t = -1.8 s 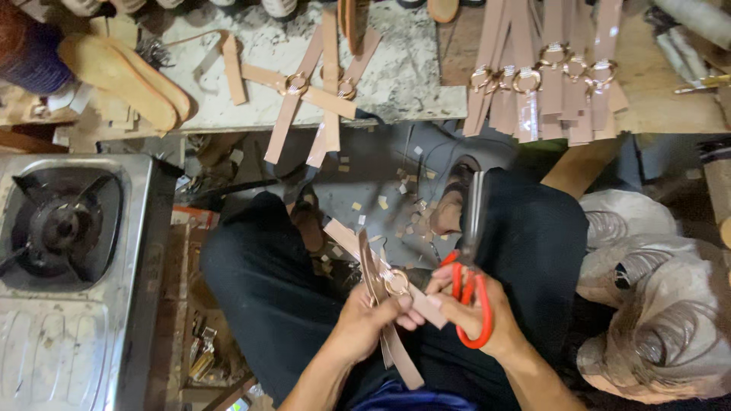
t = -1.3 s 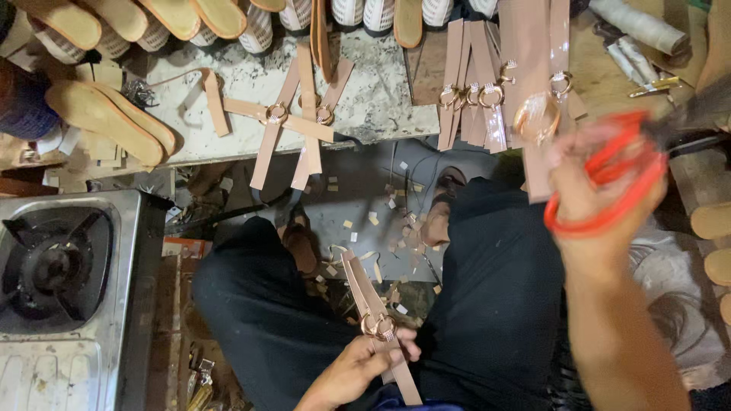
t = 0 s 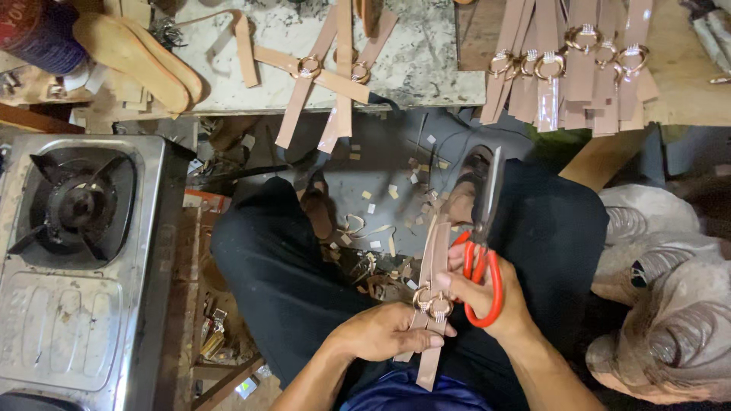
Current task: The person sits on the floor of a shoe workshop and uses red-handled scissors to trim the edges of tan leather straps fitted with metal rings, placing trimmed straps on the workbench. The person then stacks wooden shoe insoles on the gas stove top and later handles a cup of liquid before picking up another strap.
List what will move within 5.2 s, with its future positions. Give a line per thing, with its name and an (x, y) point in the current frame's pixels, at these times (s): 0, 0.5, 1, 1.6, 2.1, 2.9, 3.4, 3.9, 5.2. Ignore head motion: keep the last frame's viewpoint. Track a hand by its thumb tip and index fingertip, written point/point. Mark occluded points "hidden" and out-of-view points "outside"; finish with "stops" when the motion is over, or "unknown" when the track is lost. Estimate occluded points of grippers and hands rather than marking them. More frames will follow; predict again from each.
red-handled scissors: (480, 242) (509, 218) (506, 247) (448, 285) (436, 286) (434, 280) (440, 281) (424, 294) (465, 258)
pair of tan ringed straps: (432, 301) (442, 305) (405, 264) (355, 244) (357, 245) (372, 254) (351, 246) (343, 242) (384, 274)
left hand: (433, 343)/(446, 339) (423, 341)/(433, 345) (420, 279)/(424, 247) (354, 236)/(359, 235) (354, 237)/(358, 234) (369, 243)/(375, 243) (353, 237)/(359, 239) (341, 233)/(346, 231) (381, 261)/(392, 250)
right hand: (445, 277)/(450, 255) (469, 258)/(473, 228) (457, 254)/(461, 238) (428, 312)/(428, 293) (415, 315)/(422, 288) (415, 307)/(419, 295) (420, 307)/(422, 303) (409, 323)/(410, 301) (433, 299)/(432, 280)

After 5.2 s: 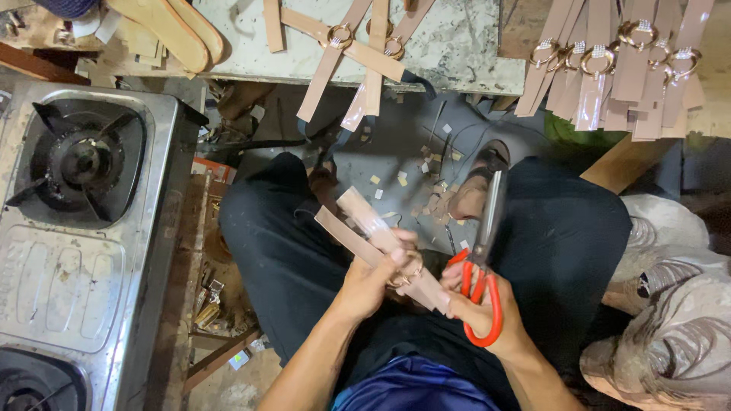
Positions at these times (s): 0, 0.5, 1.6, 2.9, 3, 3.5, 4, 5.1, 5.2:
red-handled scissors: (482, 257) (456, 275) (557, 237) (520, 225) (488, 245) (469, 258) (465, 265) (445, 268) (446, 268)
pair of tan ringed straps: (399, 265) (409, 278) hidden hidden hidden hidden hidden hidden hidden
tan leather strap with ring: (273, 19) (273, 19) (273, 19) (481, 246) (460, 268) (415, 261) (359, 219) (375, 226) (375, 227)
left hand: (398, 252)/(409, 242) (408, 251)/(425, 262) (339, 97)/(333, 77) (441, 305)/(449, 280) (427, 328)/(439, 274) (408, 253)/(415, 246) (364, 215)/(357, 209) (379, 222)/(371, 215) (377, 222)/(371, 215)
right hand: (445, 294)/(446, 275) (430, 311)/(432, 288) (524, 240)/(541, 231) (466, 259)/(462, 242) (449, 282)/(447, 269) (445, 288)/(449, 269) (441, 292)/(444, 282) (426, 294)/(432, 283) (426, 294)/(433, 286)

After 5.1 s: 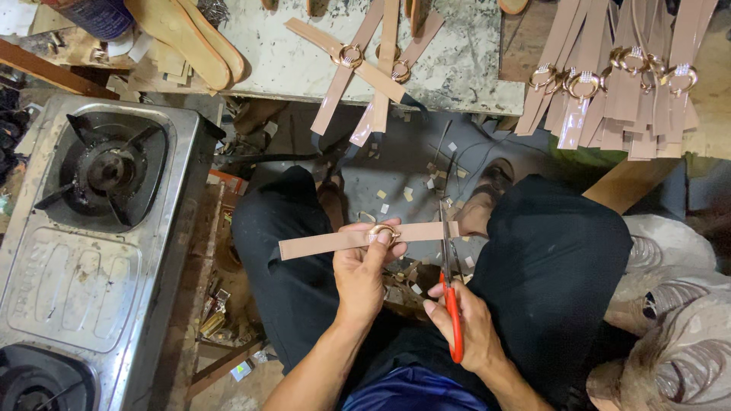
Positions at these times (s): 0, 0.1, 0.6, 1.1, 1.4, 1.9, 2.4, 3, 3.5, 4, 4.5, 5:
red-handled scissors: (448, 281) (448, 281) (507, 255) (725, 169) (728, 148) (569, 243) (548, 236) (502, 245) (478, 282) (545, 271) (478, 293) (472, 287)
tan leather strap with ring: (380, 235) (380, 236) (401, 249) (636, 113) hidden hidden hidden hidden hidden hidden hidden hidden
pair of tan ringed straps: (349, 56) (349, 56) (349, 56) (349, 56) (349, 56) (347, 55) (319, 64) (439, 274) (422, 275) (416, 259) (441, 292) (413, 282)
left hand: (384, 233)/(377, 226) (382, 233)/(377, 226) (403, 249)/(403, 237) (458, 228)/(453, 164) (445, 231)/(453, 206) (363, 81)/(364, 35) (317, 72)/(322, 54) (420, 275)/(439, 244) (413, 267)/(418, 256) (401, 281)/(414, 281) (428, 299)/(443, 275) (413, 281)/(426, 279)
right hand: (429, 306)/(435, 296) (428, 306)/(436, 298) (461, 280)/(469, 263) (620, 169)/(642, 165) (663, 155)/(691, 154) (542, 245)/(565, 234) (530, 246)/(553, 239) (467, 268)/(472, 251) (457, 310)/(446, 297) (503, 299)/(497, 287) (448, 318)/(450, 293) (449, 311)/(456, 297)

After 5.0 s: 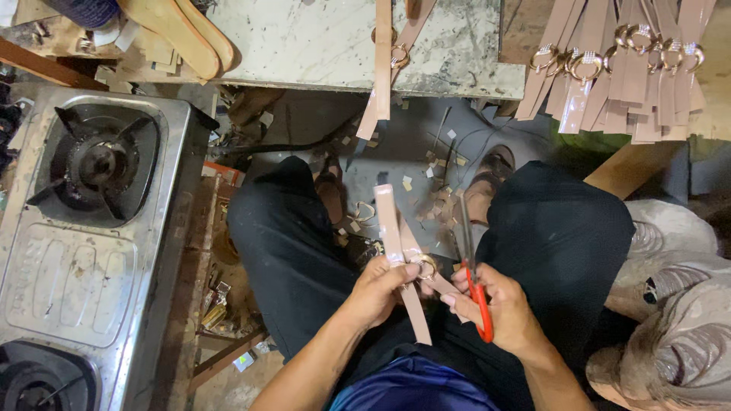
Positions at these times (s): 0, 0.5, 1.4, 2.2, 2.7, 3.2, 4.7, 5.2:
red-handled scissors: (473, 274) (451, 286) (456, 274) (451, 280) (449, 277) (468, 279) outside (626, 222)
pair of tan ringed straps: (413, 271) (377, 230) (390, 235) (369, 218) (376, 219) (371, 219) outside (653, 45)
left hand: (413, 270)/(426, 268) (372, 220)/(378, 220) (387, 226)/(393, 224) (368, 206)/(373, 200) (378, 208)/(386, 205) (373, 210)/(377, 208) (418, 240)/(427, 247) (386, 111)/(354, 84)
right hand: (450, 299)/(457, 285) (430, 313)/(438, 290) (436, 296)/(444, 285) (429, 306)/(436, 284) (428, 301)/(434, 285) (442, 293)/(449, 289) (724, 112)/outside (574, 236)/(590, 233)

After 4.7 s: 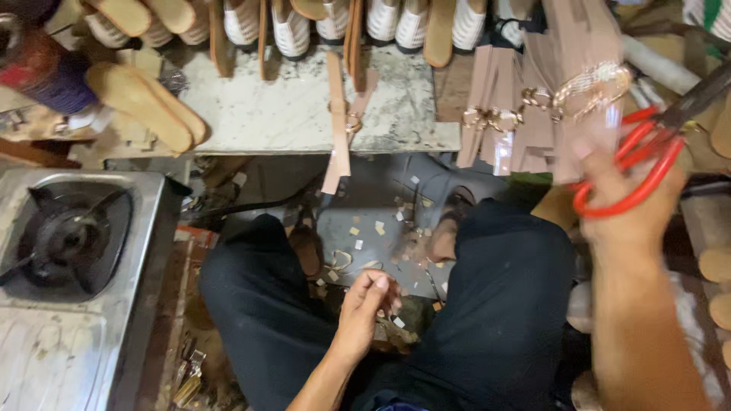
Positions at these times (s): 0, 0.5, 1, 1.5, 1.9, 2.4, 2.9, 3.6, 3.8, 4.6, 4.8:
red-handled scissors: (662, 128) (556, 244) (476, 272) (425, 288) (443, 293) (421, 309) (440, 323) (441, 342) (440, 340) (437, 337) (436, 335)
pair of tan ringed straps: (591, 91) (544, 104) stops
pair of tan ringed straps: (344, 119) (341, 115) (352, 181) (406, 302) (420, 306) (397, 315) (349, 304) (357, 323) (357, 322) (364, 330) (363, 331)
left hand: (382, 279)/(392, 285) (341, 168)/(311, 148) (344, 215)/(350, 210) (388, 324)/(387, 299) (364, 279)/(363, 279) (390, 291)/(390, 275) (361, 278)/(365, 270) (380, 305)/(383, 300) (379, 304)/(382, 298) (390, 315)/(393, 307) (389, 315)/(394, 307)
right hand: (589, 153)/(625, 136) (518, 261)/(531, 257) (447, 295)/(452, 283) (400, 313)/(408, 297) (410, 322)/(415, 304) (394, 336)/(400, 314) (432, 362)/(432, 344) (433, 372)/(439, 357) (433, 369)/(443, 362) (428, 367)/(433, 350) (428, 367)/(434, 357)

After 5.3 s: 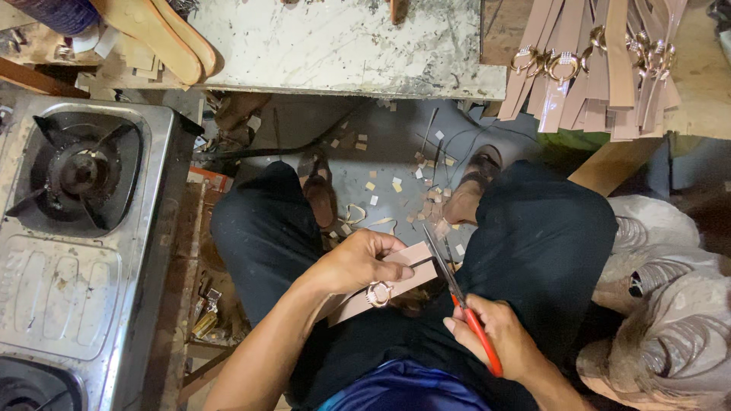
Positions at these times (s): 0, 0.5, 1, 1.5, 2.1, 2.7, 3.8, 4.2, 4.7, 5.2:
red-handled scissors: (458, 297) (470, 268) outside (606, 202) (411, 214) (190, 174) (278, 213) (485, 216) outside outside
pair of tan ringed straps: (378, 290) (394, 315) (556, 159) (608, 43) stops
left hand: (409, 275)/(411, 270) (422, 309)/(429, 303) (368, 236)/(370, 209) (365, 252)/(366, 237) (418, 215)/(416, 207) (198, 161)/(203, 154) (280, 209)/(281, 195) (432, 220)/(440, 192) (363, 229)/(371, 213) (380, 220)/(385, 209)
right hand: (447, 325)/(460, 325) (443, 302)/(447, 289) (618, 211)/(632, 193) (551, 210)/(560, 206) (415, 260)/(424, 219) (444, 195)/(446, 171) (398, 257)/(401, 237) (486, 249)/(507, 211) outside outside

